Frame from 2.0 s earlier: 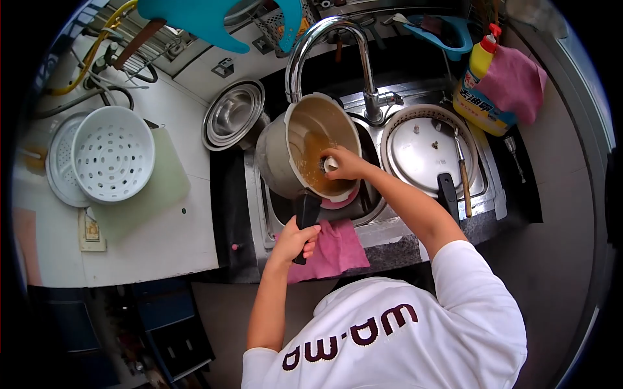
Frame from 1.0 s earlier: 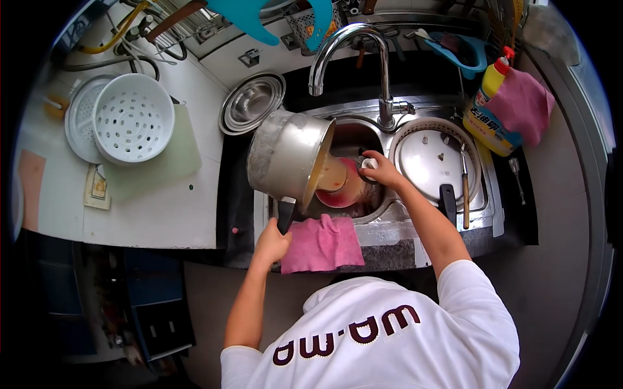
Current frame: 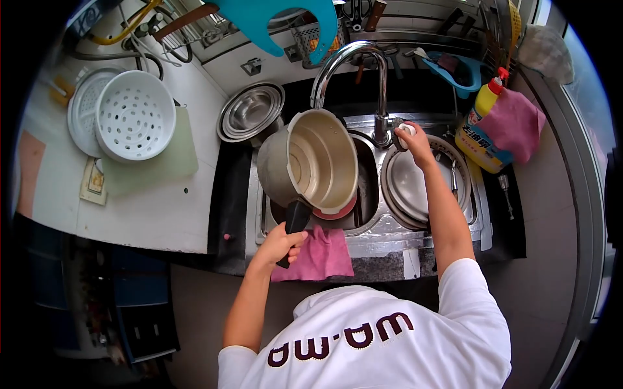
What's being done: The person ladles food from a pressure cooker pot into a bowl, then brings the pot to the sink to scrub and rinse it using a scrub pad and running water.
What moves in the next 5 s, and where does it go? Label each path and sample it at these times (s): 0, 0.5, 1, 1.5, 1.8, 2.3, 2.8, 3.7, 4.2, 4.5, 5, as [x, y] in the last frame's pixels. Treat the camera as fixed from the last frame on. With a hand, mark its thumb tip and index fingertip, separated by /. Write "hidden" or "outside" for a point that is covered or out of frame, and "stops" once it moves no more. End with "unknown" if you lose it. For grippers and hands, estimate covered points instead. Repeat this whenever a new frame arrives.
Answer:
metal pressure cooker pot with black handle: [310, 163] [324, 170] [322, 175] [323, 179] [323, 187] [315, 187] [311, 187] [302, 189] [301, 191] [298, 195] [299, 197]
steel wool scrubber with white knob: [403, 133] [368, 144] [313, 154] [323, 162] [315, 173] [287, 199] [295, 183] [317, 214] [296, 191] [329, 181] [348, 201]
left hand: [306, 235]/[301, 234] [313, 243]/[310, 243] [316, 257]/[317, 252] [315, 266]/[315, 259] [321, 274]/[320, 266] [317, 273]/[318, 267] [316, 272]/[317, 267] stops
right hand: [395, 131]/[402, 124] [366, 138]/[365, 136] [313, 136]/[304, 151] [322, 173]/[318, 157] [321, 184]/[310, 169] [294, 210]/[288, 189] [300, 197]/[295, 180] [320, 226]/[313, 211] [297, 205]/[283, 186] [333, 194]/[322, 177] [348, 205]/[346, 201]

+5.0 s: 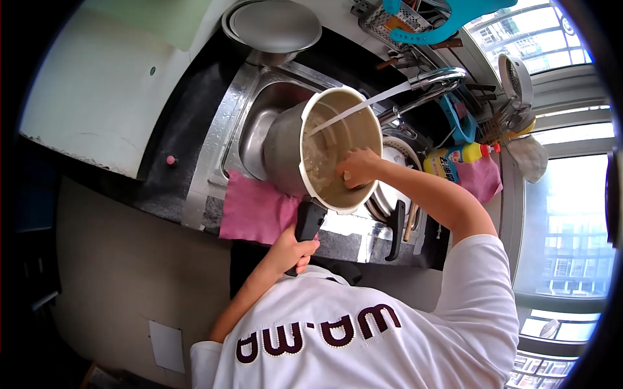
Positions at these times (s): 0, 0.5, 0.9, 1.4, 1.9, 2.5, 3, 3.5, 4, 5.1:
metal pressure cooker pot with black handle: [326, 151] [325, 149] [325, 146] [330, 148] [329, 145] [329, 149] [325, 147] [324, 145] [330, 146] [328, 136]
steel wool scrubber with white knob: [346, 173] [344, 127] [347, 130] [350, 135] [353, 139] [344, 174] [328, 163] [349, 137] [322, 178] [325, 108]
left hand: [319, 245]/[314, 239] [319, 241]/[313, 235] [320, 241]/[314, 235] [319, 242]/[314, 236] [319, 238]/[313, 233] [319, 238]/[314, 232] [319, 237]/[312, 232] [317, 236]/[310, 231] [317, 237]/[312, 232] [307, 232]/[309, 223]
right hand: [347, 177]/[341, 172] [349, 146]/[342, 140] [303, 184]/[301, 173] [344, 130]/[333, 128] [350, 159]/[344, 151] [352, 180]/[341, 170] [328, 171]/[324, 159] [349, 152]/[339, 145] [320, 186]/[315, 172] [306, 105]/[327, 104]

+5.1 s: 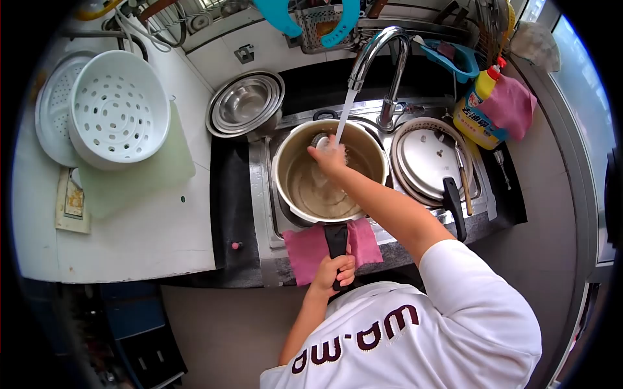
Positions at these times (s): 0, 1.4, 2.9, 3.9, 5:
steel wool scrubber with white knob: [324, 144] [351, 180] [291, 201] [320, 164] [294, 186]
left hand: [350, 259]/[350, 251] [358, 264]/[355, 260] [348, 264]/[347, 258] [350, 263]/[346, 259] [358, 266]/[354, 263]
right hand: [306, 153]/[325, 138] [349, 199]/[346, 184] [285, 209]/[289, 194] [324, 177]/[317, 163] [299, 187]/[287, 176]

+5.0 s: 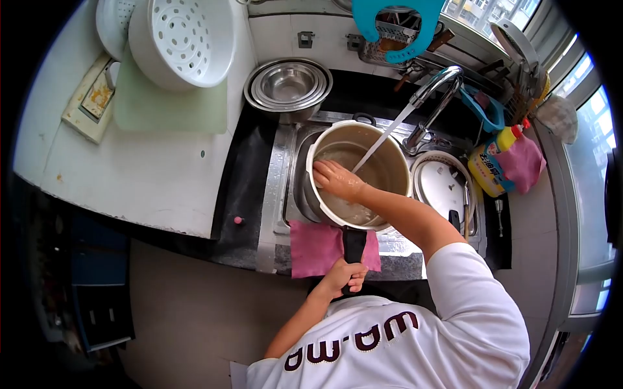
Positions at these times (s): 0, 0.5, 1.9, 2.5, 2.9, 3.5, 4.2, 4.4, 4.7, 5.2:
metal pressure cooker pot with black handle: [357, 176] [357, 173] [357, 173] [361, 173] [364, 173] [362, 174] [370, 176] [375, 179] stops
steel wool scrubber with white knob: [320, 177] [357, 201] [351, 135] [348, 161] [324, 186] [354, 193] [428, 152] [426, 160] [403, 163] [404, 168]
left hand: [366, 269]/[362, 265] [364, 261]/[358, 258] [359, 258]/[354, 255] [361, 256]/[356, 253] [364, 257]/[359, 254] [359, 255]/[355, 253] [361, 254]/[358, 251] stops
right hand: [324, 180]/[317, 165] [354, 206]/[350, 194] [365, 155]/[360, 153] [353, 178]/[346, 175] [318, 192]/[318, 186] [360, 206]/[353, 192] [439, 144]/[446, 141] [437, 150]/[443, 143] [409, 164]/[410, 147] [406, 177]/[408, 157]

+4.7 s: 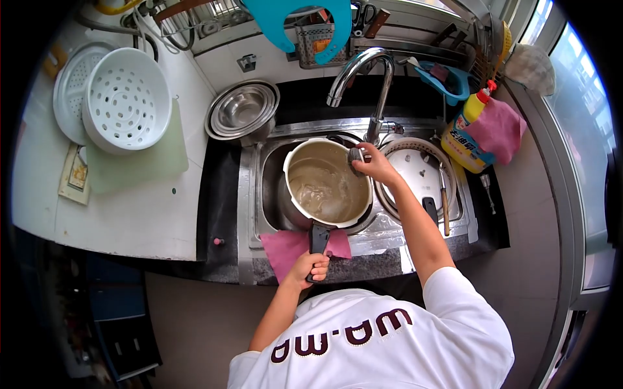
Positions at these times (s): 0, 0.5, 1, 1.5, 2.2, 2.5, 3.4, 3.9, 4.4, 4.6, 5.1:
metal pressure cooker pot with black handle: [326, 185] [328, 183] [330, 184] [329, 183] [314, 176] [314, 185] [336, 208] [343, 206] stops
steel wool scrubber with white knob: [357, 160] [361, 165] [413, 112] [442, 80] stops
left hand: [325, 259]/[324, 256] [325, 258]/[324, 255] [324, 259]/[324, 256] [324, 259]/[322, 256] [310, 259]/[310, 255] [304, 275]/[304, 270] [303, 279]/[304, 277] [309, 275]/[311, 275] [318, 276]/[318, 269] [320, 276]/[325, 265] [318, 276]/[327, 264]
right hand: [358, 162]/[359, 143] [361, 175]/[360, 153] [411, 123]/[414, 99] [416, 113]/[417, 109] [362, 175]/[363, 175] [369, 177]/[374, 177] [391, 205]/[398, 211] [395, 199]/[404, 206] [392, 194]/[403, 200] [388, 190]/[399, 196] [384, 184]/[396, 190]

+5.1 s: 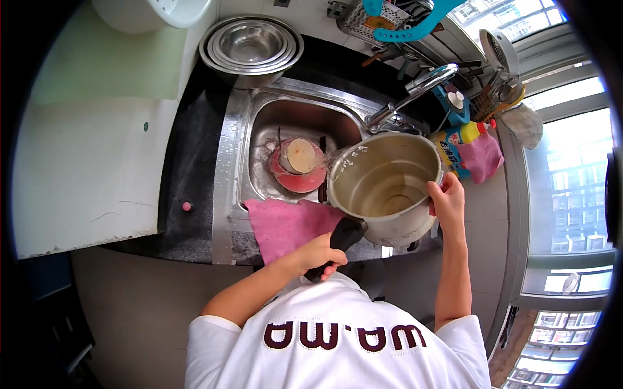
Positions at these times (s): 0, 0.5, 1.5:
left hand: [345, 262]/[349, 248] [346, 264]/[343, 260] [347, 262]/[348, 253]
right hand: [431, 183]/[440, 191] [426, 175]/[436, 183] [391, 147]/[405, 148]

